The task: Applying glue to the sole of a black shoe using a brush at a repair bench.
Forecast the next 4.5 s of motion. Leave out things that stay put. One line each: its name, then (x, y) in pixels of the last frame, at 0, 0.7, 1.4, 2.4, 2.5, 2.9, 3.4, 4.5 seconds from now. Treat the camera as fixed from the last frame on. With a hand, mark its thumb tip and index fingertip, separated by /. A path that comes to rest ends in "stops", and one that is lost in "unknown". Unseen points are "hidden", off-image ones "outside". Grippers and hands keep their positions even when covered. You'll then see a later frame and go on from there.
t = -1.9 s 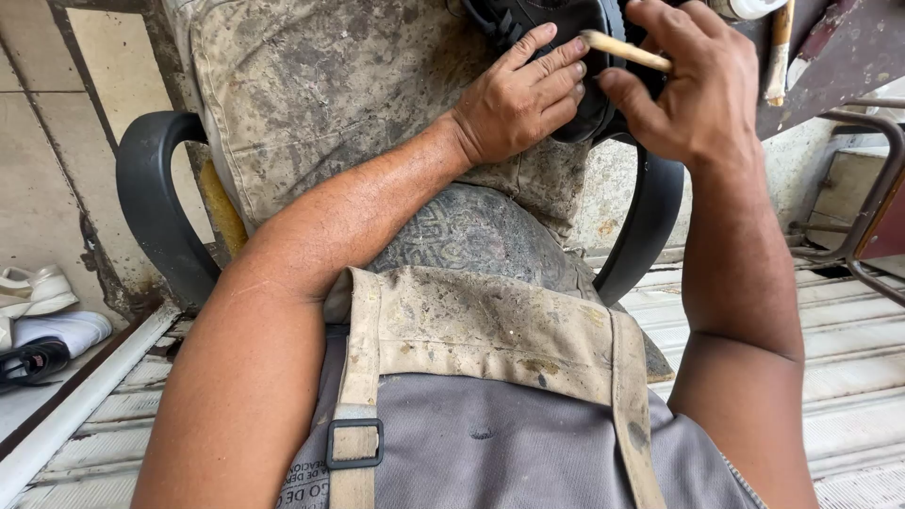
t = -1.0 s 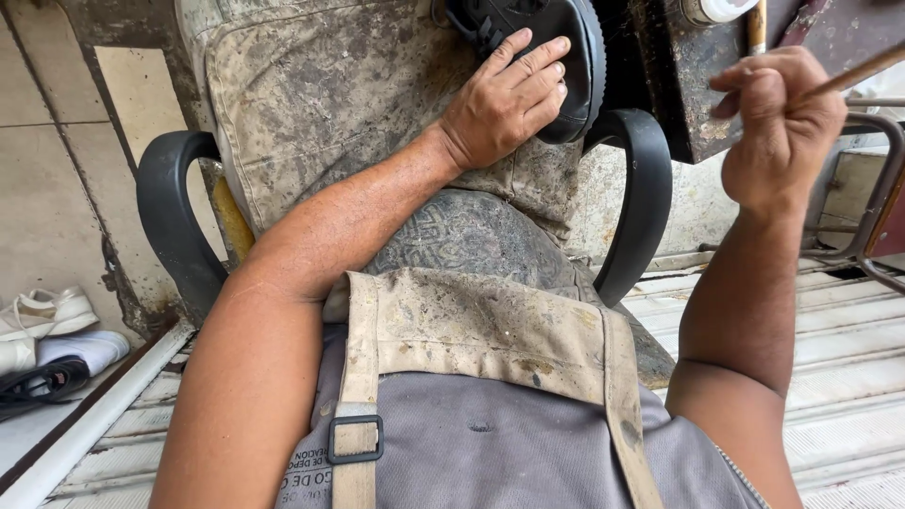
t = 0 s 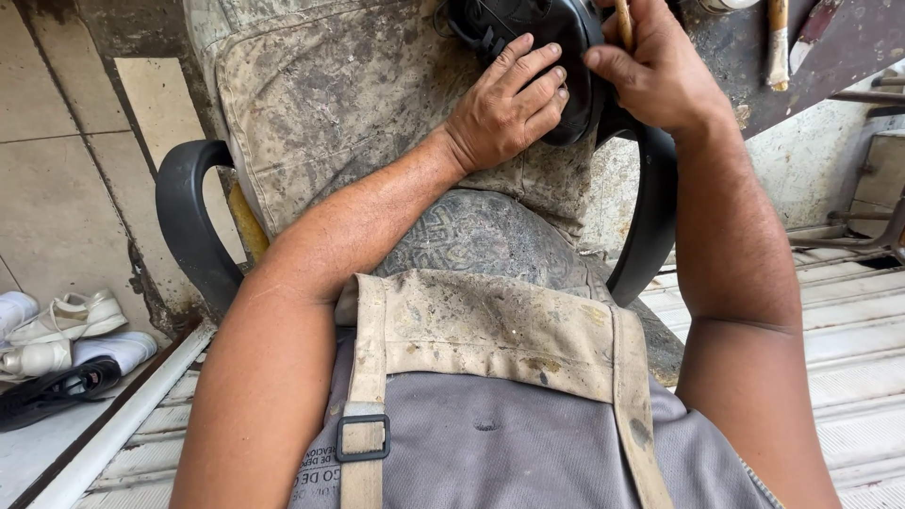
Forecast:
black sneaker with pink sole stripe: (537, 37) (539, 32) outside outside outside outside (536, 8) (543, 14)
long wooden-handled glue brush: (625, 25) (654, 56) (875, 77) outside outside (855, 37) (770, 85) (733, 100)
left hand: (558, 94)/(562, 97) (558, 92)/(563, 91) (555, 18)/(565, 4) (557, 9)/(575, 7) outside/(559, 21) (544, 9)/(555, 36) (543, 26)/(570, 12) (552, 35)/(573, 16)
right hand: (591, 53)/(595, 12) (615, 70)/(628, 18) (886, 39)/(801, 52) outside outside (860, 4)/outside (673, 56)/(697, 62) (644, 53)/(664, 68)

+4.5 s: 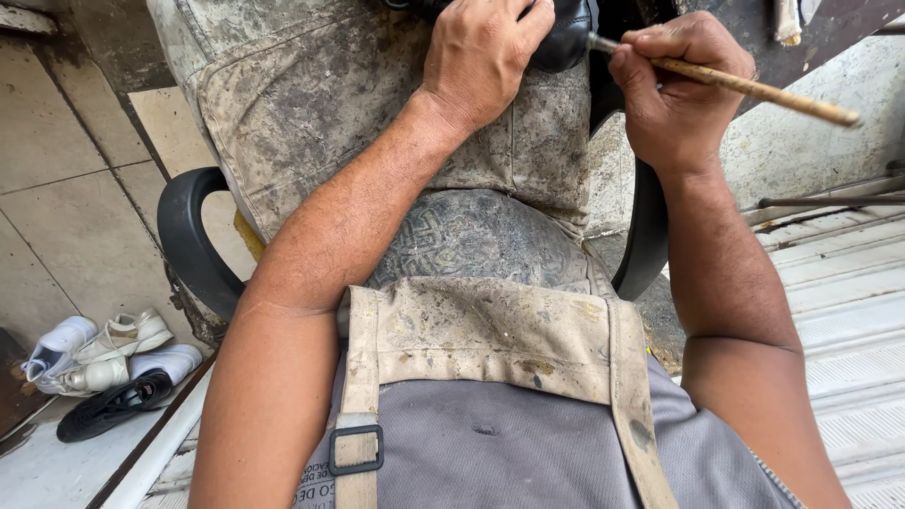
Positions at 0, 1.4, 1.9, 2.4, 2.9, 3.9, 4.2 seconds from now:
black sneaker with pink sole stripe: (509, 9) (429, 114) (429, 164) (370, 169) (389, 140) (402, 151) (408, 150)
long wooden-handled glue brush: (721, 79) (656, 192) (682, 183) (626, 171) (618, 95) (636, 94) (618, 143)
left hand: (522, 29)/(541, 6) (539, 35)/(466, 46) (440, 143)/(494, 54) (375, 101)/(468, 100) (420, 62)/(458, 40) (442, 71)/(473, 57) (450, 70)/(477, 58)
right hand: (619, 38)/(641, 52) (560, 135)/(586, 153) (573, 139)/(605, 143) (505, 152)/(541, 151) (512, 84)/(559, 82) (534, 74)/(580, 87) (493, 116)/(526, 128)

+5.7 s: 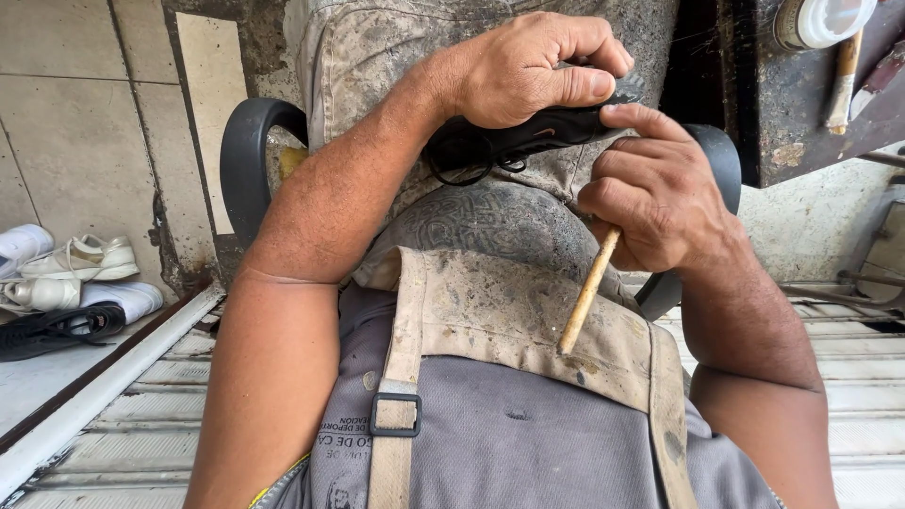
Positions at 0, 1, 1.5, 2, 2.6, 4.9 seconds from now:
black sneaker with pink sole stripe: (520, 136) (488, 139) (483, 132) (484, 133) (495, 129) (679, 133)
long wooden-handled glue brush: (605, 257) (773, 150) (721, 161) (712, 153) (721, 170) hidden
left hand: (608, 86)/(620, 79) (547, 115)/(563, 88) (538, 68)/(558, 76) (555, 71)/(566, 78) (599, 41)/(564, 70) outside/(681, 81)
right hand: (596, 217)/(592, 209) (737, 141)/(709, 125) (628, 140)/(642, 152) (596, 117)/(600, 139) (609, 115)/(607, 144) unknown

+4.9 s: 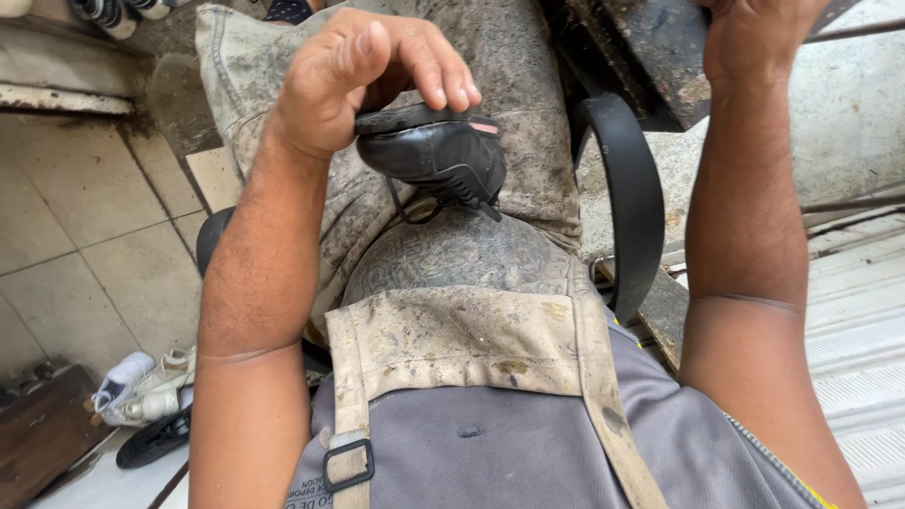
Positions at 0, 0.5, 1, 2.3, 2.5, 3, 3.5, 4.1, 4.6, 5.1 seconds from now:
black sneaker with pink sole stripe: (438, 153) (411, 165) (408, 174) (400, 183) (402, 186) (398, 186) (391, 192) stops
long wooden-handled glue brush: hidden (676, 41) (586, 130) (581, 179) (582, 160) (591, 157) (584, 156) (580, 175) (571, 167) (572, 153)
left hand: (377, 35)/(439, 104) (362, 60)/(425, 108) (377, 79)/(434, 121) (392, 95)/(439, 134) (396, 94)/(445, 134) (394, 96)/(439, 133) (366, 124)/(414, 152) (376, 125)/(426, 152) (382, 118)/(427, 151) (364, 120)/(418, 149)

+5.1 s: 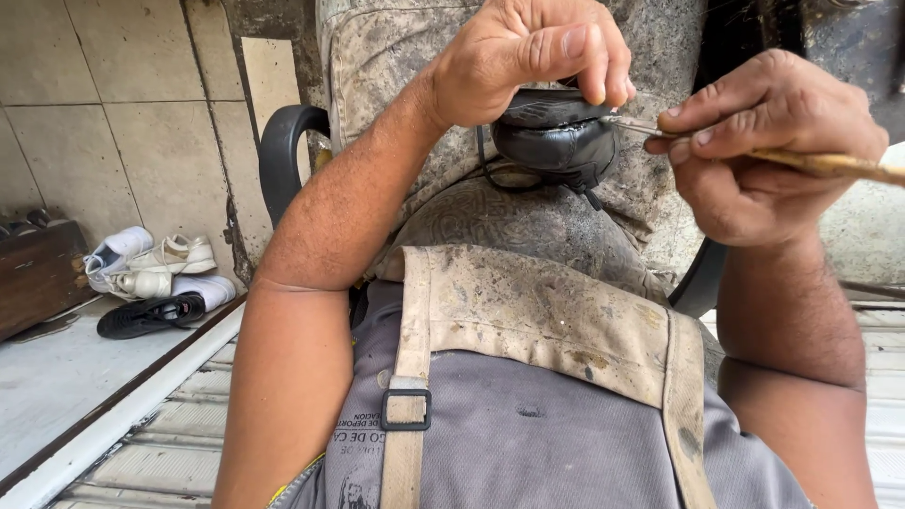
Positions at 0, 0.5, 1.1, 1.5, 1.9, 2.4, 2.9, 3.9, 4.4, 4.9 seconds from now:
black sneaker with pink sole stripe: (556, 140) (558, 136) (564, 150) (567, 153) (564, 146) (599, 151) (612, 131) (571, 105) (551, 125) (553, 122)
long wooden-handled glue brush: (771, 156) (787, 172) (861, 163) (837, 176) outside (805, 160) (813, 164) (867, 74) (755, 100) (751, 112)
left hand: (583, 45)/(596, 100) (596, 19)/(612, 89) outside/(678, 103) outside/(692, 105) outside/(682, 103) (653, 89)/(660, 56) (650, 167)/(676, 53) (588, 109)/(581, 32) (568, 114)/(556, 65) (564, 111)/(555, 55)
right hand: (674, 130)/(694, 152) (672, 130)/(699, 157) (749, 125)/(781, 147) (716, 112)/(762, 166) (824, 93)/(819, 116) (659, 153)/(767, 36) (670, 148)/(775, 62) (680, 105)/(753, 8) (630, 145)/(658, 35) (648, 99)/(654, 66)

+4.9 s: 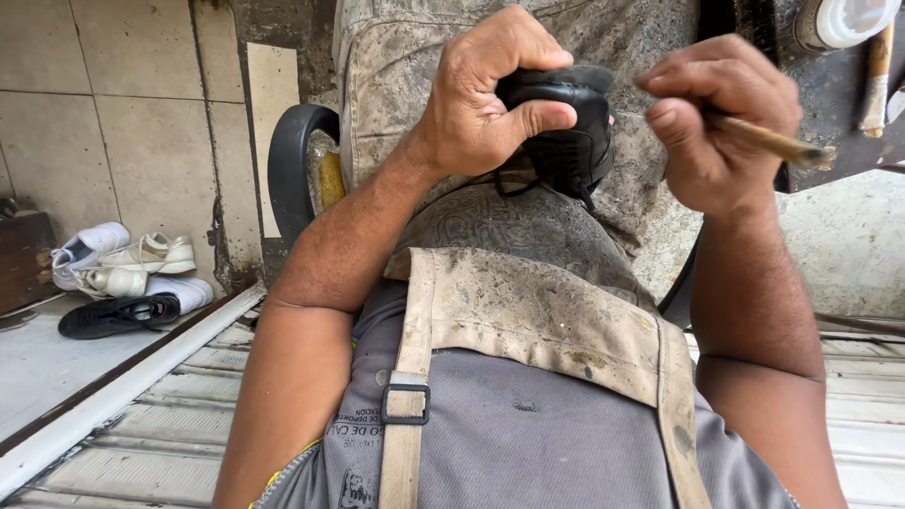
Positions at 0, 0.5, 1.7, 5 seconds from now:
black sneaker with pink sole stripe: (561, 124) (579, 132) (611, 130) hidden
long wooden-handled glue brush: (735, 127) (758, 123) outside (674, 141)
left hand: (574, 114)/(566, 65) (619, 163)/(618, 90) (658, 164)/(666, 91) unknown
right hand: (647, 110)/(651, 84) (631, 107)/(652, 92) outside (615, 110)/(629, 110)

